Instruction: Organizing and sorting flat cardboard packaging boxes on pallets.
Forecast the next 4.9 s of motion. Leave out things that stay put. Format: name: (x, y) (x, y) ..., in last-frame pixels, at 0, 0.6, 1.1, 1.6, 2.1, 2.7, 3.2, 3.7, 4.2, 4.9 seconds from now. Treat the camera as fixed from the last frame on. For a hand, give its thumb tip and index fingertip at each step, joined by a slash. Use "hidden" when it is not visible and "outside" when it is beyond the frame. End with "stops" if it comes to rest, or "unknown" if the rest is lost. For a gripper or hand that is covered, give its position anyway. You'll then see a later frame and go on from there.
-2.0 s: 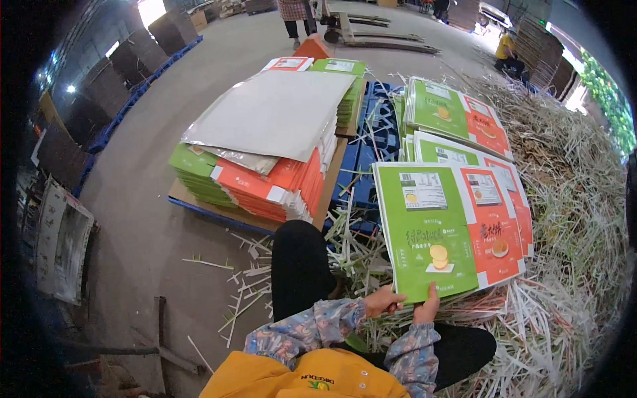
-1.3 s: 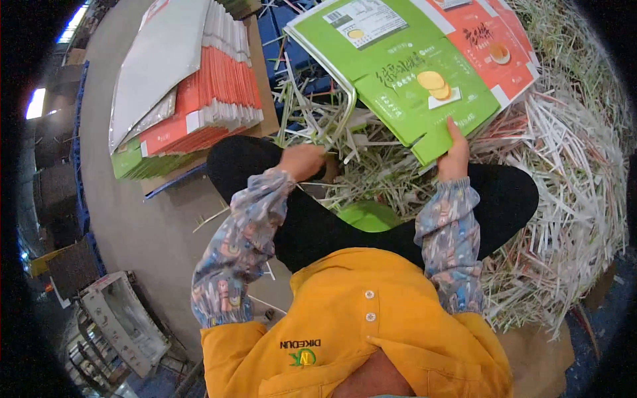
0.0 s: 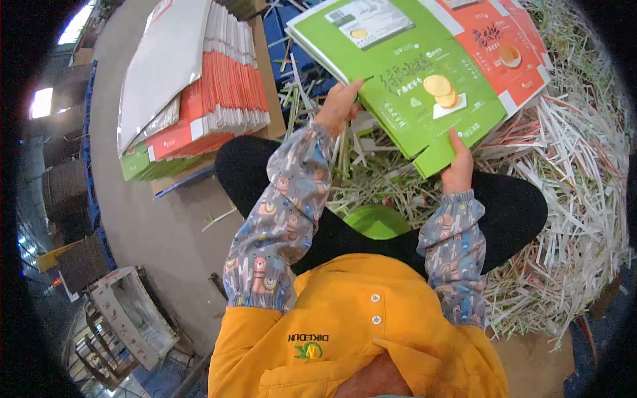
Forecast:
stack of green carton blanks: (406, 74) (418, 74) (410, 81) (421, 82) (414, 83) (367, 74) (356, 67) (367, 55) (359, 57) (342, 49)
stack of orange carton blanks: (493, 40) (495, 34) (480, 25) (487, 27) (482, 23) (480, 47) (470, 43) (483, 27) (473, 35) (459, 24)
left hand: (361, 81)/(365, 86) (263, 113)/(263, 109) (294, 35)/(307, 39) (295, 29)/(300, 33) (259, 44)/(248, 43) (347, 121)/(345, 109) (318, 106)/(327, 105) (353, 107)/(351, 93) (323, 89)/(323, 82) (318, 96)/(320, 85)
right hand: (454, 131)/(450, 124) (491, 131)/(479, 123) (478, 137)/(469, 131) (484, 146)/(479, 139) (484, 144)/(474, 137) (487, 140)/(491, 144) (495, 101)/(486, 94) (471, 90)/(476, 83) (480, 104)/(481, 101) (454, 38)/(463, 23)

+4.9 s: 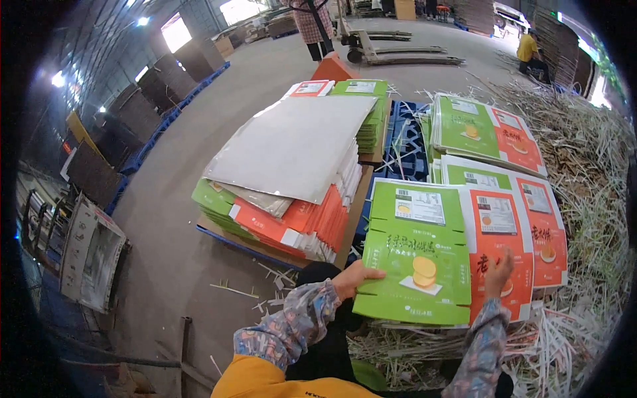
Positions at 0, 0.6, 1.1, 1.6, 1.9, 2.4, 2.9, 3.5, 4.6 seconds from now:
stack of green carton blanks: (416, 249) (410, 247) (366, 245) (388, 238) (392, 236) (371, 248) (328, 269) (399, 275) (457, 302)
stack of orange carton blanks: (500, 254) (502, 253) (502, 259) (499, 252) (496, 254) (495, 256) (498, 254) (483, 223) (483, 223)
left hand: (384, 273)/(388, 265) (372, 267)/(378, 260) (307, 275)/(317, 263) (329, 257)/(336, 243) (341, 258)/(346, 243) (320, 270)/(327, 259) (249, 301)/(262, 274) (345, 286)/(363, 254) (417, 317)/(424, 306)
right hand: (494, 259)/(506, 247) (466, 228)/(473, 214) (468, 227)/(475, 216) (461, 223)/(469, 211) (473, 210)/(484, 197) (443, 216)/(438, 204) (449, 218)/(450, 206) (506, 261)/(474, 258) (502, 318)/(509, 306)

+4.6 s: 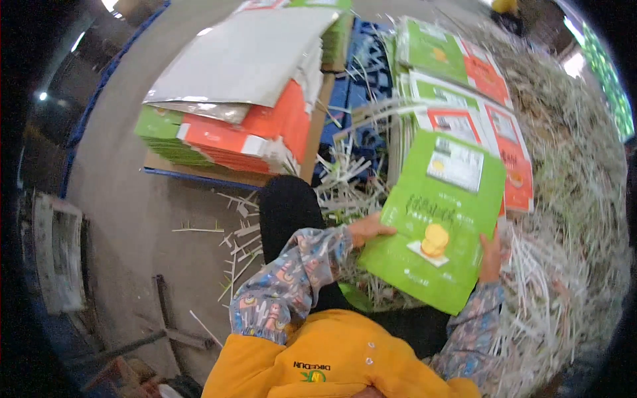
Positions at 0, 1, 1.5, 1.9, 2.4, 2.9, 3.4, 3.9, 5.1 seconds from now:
stack of green carton blanks: (438, 214) (460, 213) (428, 210) (424, 211) (420, 212) (427, 208) (421, 210) (431, 210) (430, 209)
left hand: (399, 230)/(403, 218) (409, 232)/(412, 223) (384, 212)/(384, 203) (381, 218)/(384, 208) (377, 220)/(379, 210) (313, 135)/(304, 133) (325, 161)/(324, 168) (306, 163)/(283, 160) (330, 151)/(327, 141)
right hand: (484, 234)/(489, 223) (502, 240)/(519, 213) (462, 235)/(462, 229) (456, 235)/(456, 229) (458, 237)/(457, 232) (462, 236)/(462, 230) (457, 239)/(455, 234) (462, 240)/(461, 235) (463, 239)/(464, 234)

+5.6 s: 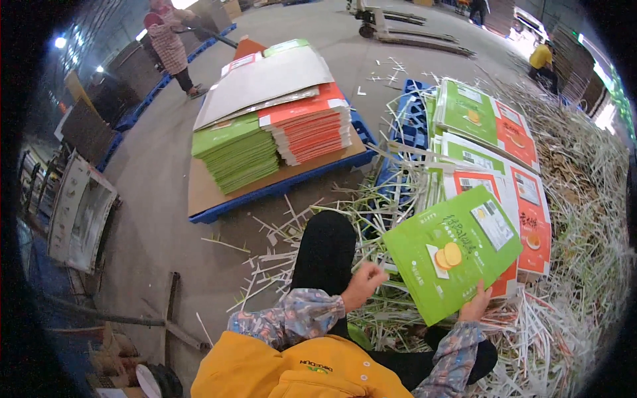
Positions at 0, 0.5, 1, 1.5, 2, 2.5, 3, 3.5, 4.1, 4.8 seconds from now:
stack of green carton blanks: (455, 247) (450, 252) (454, 253) (456, 256) (454, 255) (461, 256) (495, 254) (442, 252) (374, 192) (431, 136)
stack of orange carton blanks: (483, 191) (483, 191) (483, 191) (483, 191) (483, 191) (483, 191) (483, 191) (483, 191) (489, 248) (515, 287)
left hand: (384, 275)/(380, 273) (400, 264)/(406, 270) (411, 266)/(412, 257) (411, 268)/(413, 264) (417, 270)/(419, 263) (427, 269)/(432, 258) (441, 294)/(451, 281) (408, 279)/(410, 271) (329, 214)/(327, 197) (387, 115)/(385, 102)
right hand: (482, 280)/(485, 274) (463, 285)/(458, 280) (465, 285)/(461, 280) (462, 291)/(464, 286) (464, 287)/(462, 282) (463, 291)/(460, 286) (482, 290)/(480, 277) (456, 288)/(459, 281) (470, 296)/(469, 297) (455, 342)/(460, 334)

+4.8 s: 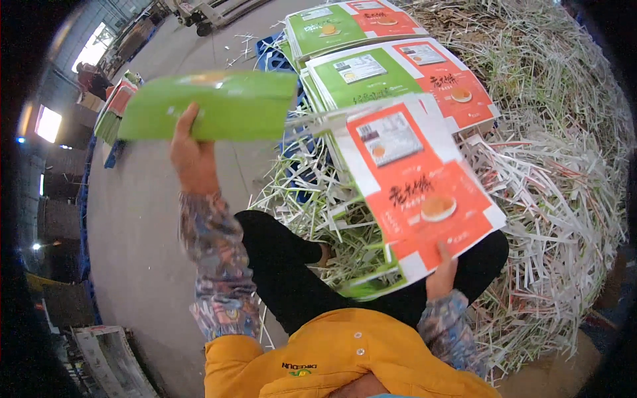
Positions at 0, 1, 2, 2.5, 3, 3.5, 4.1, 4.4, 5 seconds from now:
stack of green carton blanks: (209, 102) (362, 86) stops
stack of orange carton blanks: (416, 187) (409, 198) (416, 208) (398, 200) (393, 168) (390, 163) (391, 159) (393, 155) (386, 154)
left hand: (192, 110)/(188, 99) (374, 223)/(378, 219) (395, 227)/(398, 222) (368, 234)/(374, 214) (368, 181)/(372, 177) (384, 187)/(386, 181) (394, 202)/(395, 196) (399, 207)/(402, 205) (394, 205)/(397, 203)
right hand: (442, 243)/(443, 230) (427, 274)/(420, 277) (525, 232)/(522, 231) (576, 244)/(581, 225) (489, 183)/(486, 178) (448, 199)/(441, 196) (447, 206)/(441, 200) (449, 200)/(442, 200) (447, 197)/(440, 194)

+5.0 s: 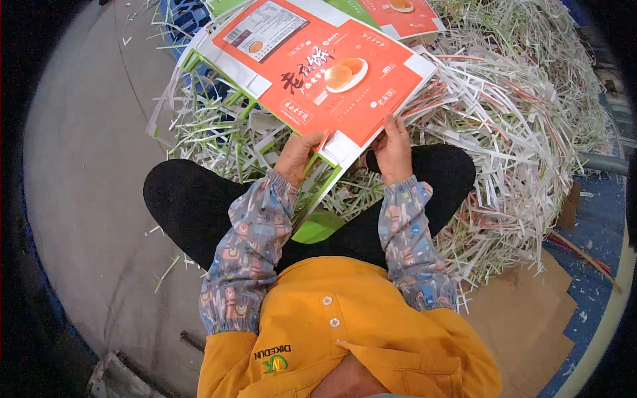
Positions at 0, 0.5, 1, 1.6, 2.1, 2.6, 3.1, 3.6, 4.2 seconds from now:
stack of orange carton blanks: (311, 72) (323, 70) (313, 65) (333, 66) (390, 65) (390, 71) (408, 82) (409, 84) (341, 89)
left hand: (327, 130)/(330, 127) (335, 132)/(334, 118) (330, 123)/(331, 111) (314, 158)/(313, 157) (242, 148)/(234, 133) (330, 87)/(334, 92) (247, 106)/(242, 100) (270, 86)/(269, 71) (226, 93)/(219, 72)
right hand: (391, 116)/(382, 112) (403, 124)/(391, 122) (397, 125)/(388, 129) (392, 104)/(389, 97) (454, 108)/(449, 100) (452, 117)/(447, 109) (479, 131)/(468, 119) (487, 137)/(477, 124) (406, 137)/(401, 126)

